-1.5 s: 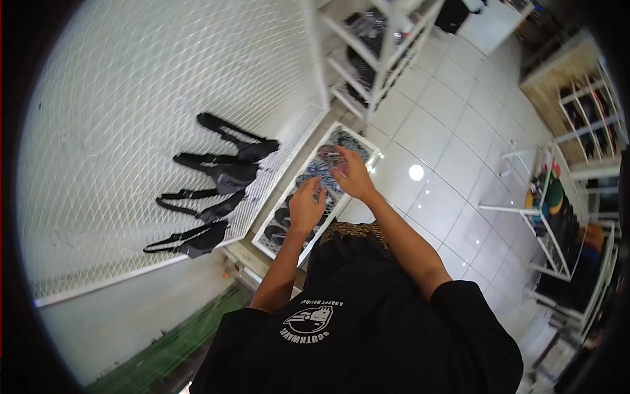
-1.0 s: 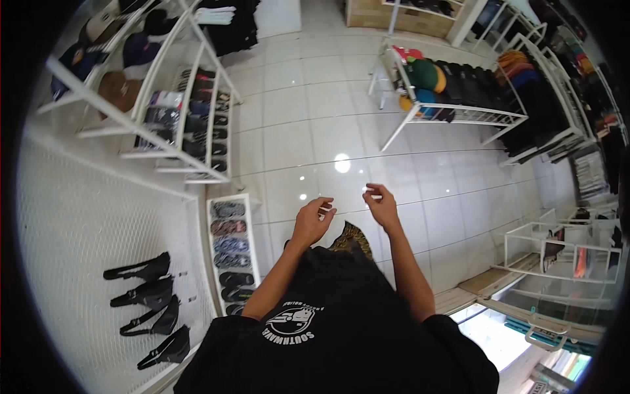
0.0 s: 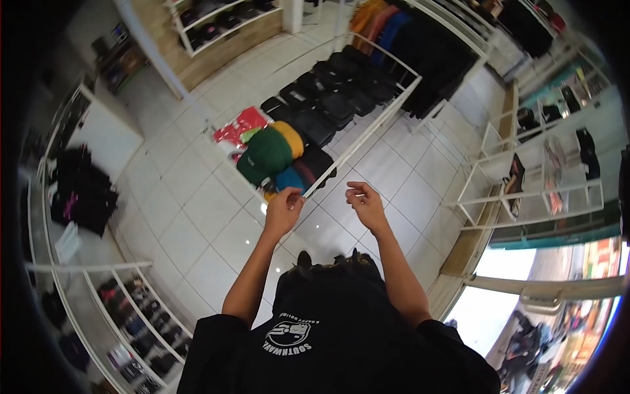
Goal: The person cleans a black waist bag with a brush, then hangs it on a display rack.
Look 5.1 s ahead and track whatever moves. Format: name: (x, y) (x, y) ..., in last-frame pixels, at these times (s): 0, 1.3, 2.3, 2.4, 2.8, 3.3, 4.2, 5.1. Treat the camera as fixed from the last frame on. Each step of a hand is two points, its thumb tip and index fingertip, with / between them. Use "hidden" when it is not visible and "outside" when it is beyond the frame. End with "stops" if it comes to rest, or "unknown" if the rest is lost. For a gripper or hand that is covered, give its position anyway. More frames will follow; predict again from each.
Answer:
black waist bag: (358, 98) (367, 86) (288, 129) (285, 136) (288, 140) (295, 136) (302, 155) (321, 123)
green scrub brush: (250, 134) (250, 134) (250, 134) (250, 134) (248, 141) (256, 103) (287, 135) (322, 95)
left hand: (303, 198)/(300, 192) (368, 82)/(365, 83) (278, 130)/(279, 135) (273, 139)/(278, 142) (283, 149)/(291, 150) (284, 144)/(291, 142) (282, 160)/(292, 155) (306, 124)/(315, 123)
right hand: (347, 194)/(347, 185) (372, 93)/(380, 98) (293, 108)/(291, 110) (278, 117)/(276, 116) (249, 143)/(244, 137) (259, 103)/(251, 100) (297, 142)/(269, 128) (330, 99)/(309, 91)

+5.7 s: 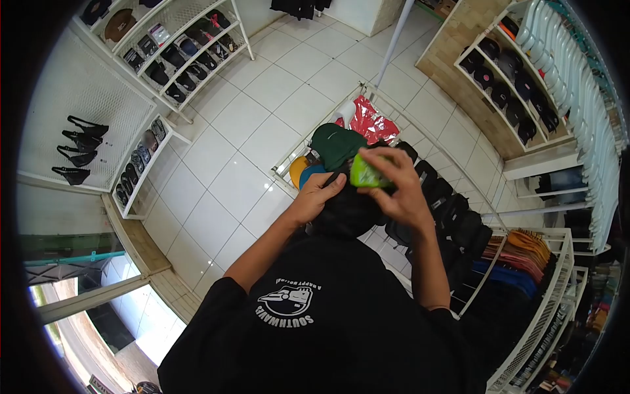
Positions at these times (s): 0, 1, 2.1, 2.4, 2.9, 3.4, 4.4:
black waist bag: (349, 195) (346, 192) (344, 186) (347, 180) (341, 184) (350, 192) (351, 198)
green scrub brush: (368, 173) (382, 172) (403, 163) (397, 179) (381, 181) (380, 163) (386, 184)
left hand: (341, 177)/(349, 189) (327, 175)/(341, 178) (315, 172)/(332, 174) (316, 165)/(331, 163) (322, 175)/(329, 169) (343, 184)/(348, 177) (349, 201)/(352, 189)
right hand: (365, 188)/(368, 149) (378, 190)/(376, 155) (388, 180)/(396, 150) (397, 171)/(394, 150) (367, 191)/(383, 155) (367, 176)/(385, 137) (371, 205)/(385, 159)

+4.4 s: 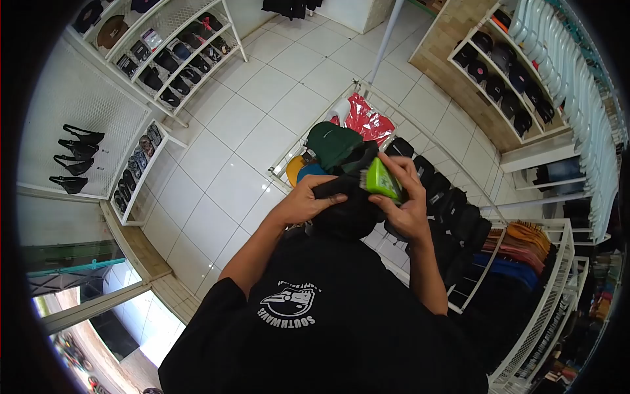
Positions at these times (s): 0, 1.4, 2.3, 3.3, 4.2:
black waist bag: (348, 195) (334, 176) (341, 188) (327, 199) (330, 191)
green scrub brush: (382, 179) (369, 182) (382, 172) (377, 168) (344, 209)
left hand: (346, 198)/(349, 187) (314, 156)/(321, 149) (327, 165)/(337, 166) (316, 160)/(335, 169) (323, 157)/(338, 171)
right hand: (368, 201)/(380, 155) (355, 195)/(367, 160) (365, 177)/(382, 154) (363, 180)/(381, 144) (330, 230)/(341, 181)

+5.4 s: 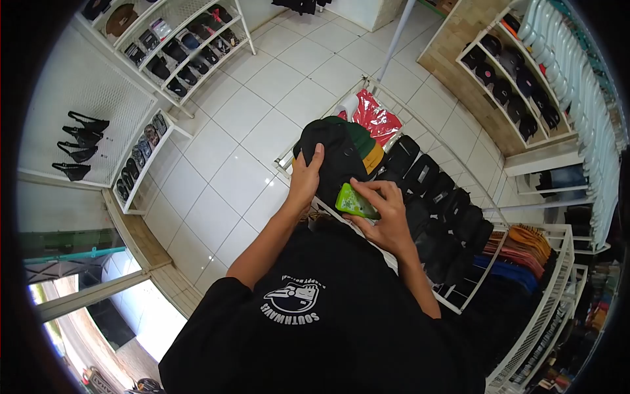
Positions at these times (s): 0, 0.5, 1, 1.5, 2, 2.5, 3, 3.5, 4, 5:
black waist bag: (333, 160) (312, 156) (290, 167) (297, 166) (301, 166) (306, 154) (304, 156) (319, 156) (327, 174) (330, 188)
green scrub brush: (355, 202) (320, 192) (334, 171) (330, 188) (334, 200) (326, 191) (341, 198) (349, 189) (344, 144) (363, 151)
left hand: (320, 144)/(327, 143) (293, 158)/(308, 168) (269, 167)/(290, 164) (279, 172)/(293, 164) (283, 170)/(299, 165) (284, 162)/(304, 164) (287, 160)/(306, 171) (301, 164)/(315, 172) (316, 174)/(327, 170) (309, 161)/(318, 188)
right hand: (349, 218)/(352, 181) (320, 203)/(316, 172) (326, 182)/(336, 148) (327, 200)/(330, 167) (329, 213)/(329, 182) (326, 203)/(324, 172) (337, 208)/(340, 179) (342, 196)/(354, 167) (335, 155)/(346, 124) (350, 158)/(368, 132)

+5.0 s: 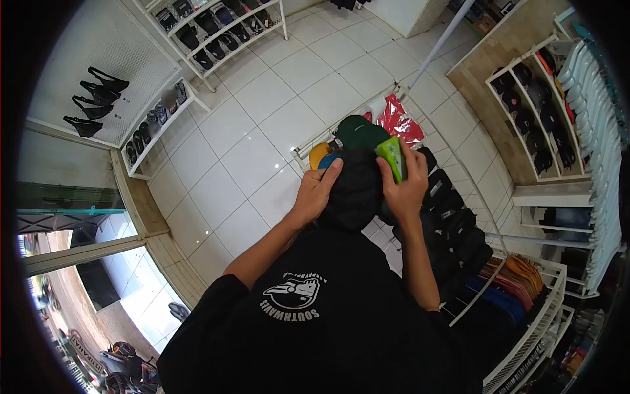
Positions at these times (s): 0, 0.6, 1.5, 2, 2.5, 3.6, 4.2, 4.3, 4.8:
black waist bag: (352, 189) (373, 196) (419, 214) (418, 220) (418, 232) (363, 175) (338, 177) (341, 185) (347, 202)
green scrub brush: (392, 159) (417, 170) (446, 212) (449, 230) (446, 230) (339, 226) (369, 240) (366, 241) (371, 224)
left hand: (336, 159)/(340, 186) (358, 166)/(350, 193) (423, 192)/(414, 198) (420, 208)/(409, 209) (420, 218)/(409, 223) (343, 154)/(362, 164) (313, 137)/(339, 147) (319, 147)/(344, 159) (335, 218)/(343, 202)
right hand: (378, 163)/(400, 141) (405, 173)/(427, 152) (429, 218)/(456, 198) (436, 234)/(460, 218) (435, 238)/(455, 218) (341, 237)/(342, 213) (358, 240)/(379, 231) (369, 240)/(379, 223) (358, 225)/(386, 210)

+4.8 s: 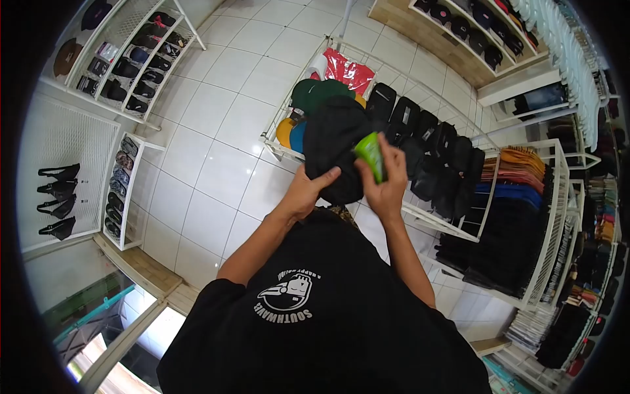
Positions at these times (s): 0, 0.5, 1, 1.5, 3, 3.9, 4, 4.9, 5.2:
black waist bag: (337, 149) (381, 171) (384, 161) (397, 186) (392, 180) (389, 170) (390, 172) (393, 177) (410, 163)
green scrub brush: (370, 157) (419, 161) (420, 193) (436, 159) (440, 153) (429, 181) (425, 182) (422, 183) (452, 183)
left hand: (334, 168)/(333, 152) (382, 189)/(377, 166) (385, 181)/(378, 156) (396, 206)/(395, 181) (379, 211)/(383, 192) (374, 167)/(365, 152) (374, 168)/(357, 144) (392, 196)/(378, 160) (374, 184)/(381, 150)
right hand: (358, 163)/(378, 136) (409, 167)/(431, 145) (411, 199)/(430, 172) (428, 168)/(444, 138) (429, 167)/(441, 134) (439, 182)/(425, 158) (435, 182)/(425, 157) (432, 182)/(419, 158) (441, 181)/(452, 161)

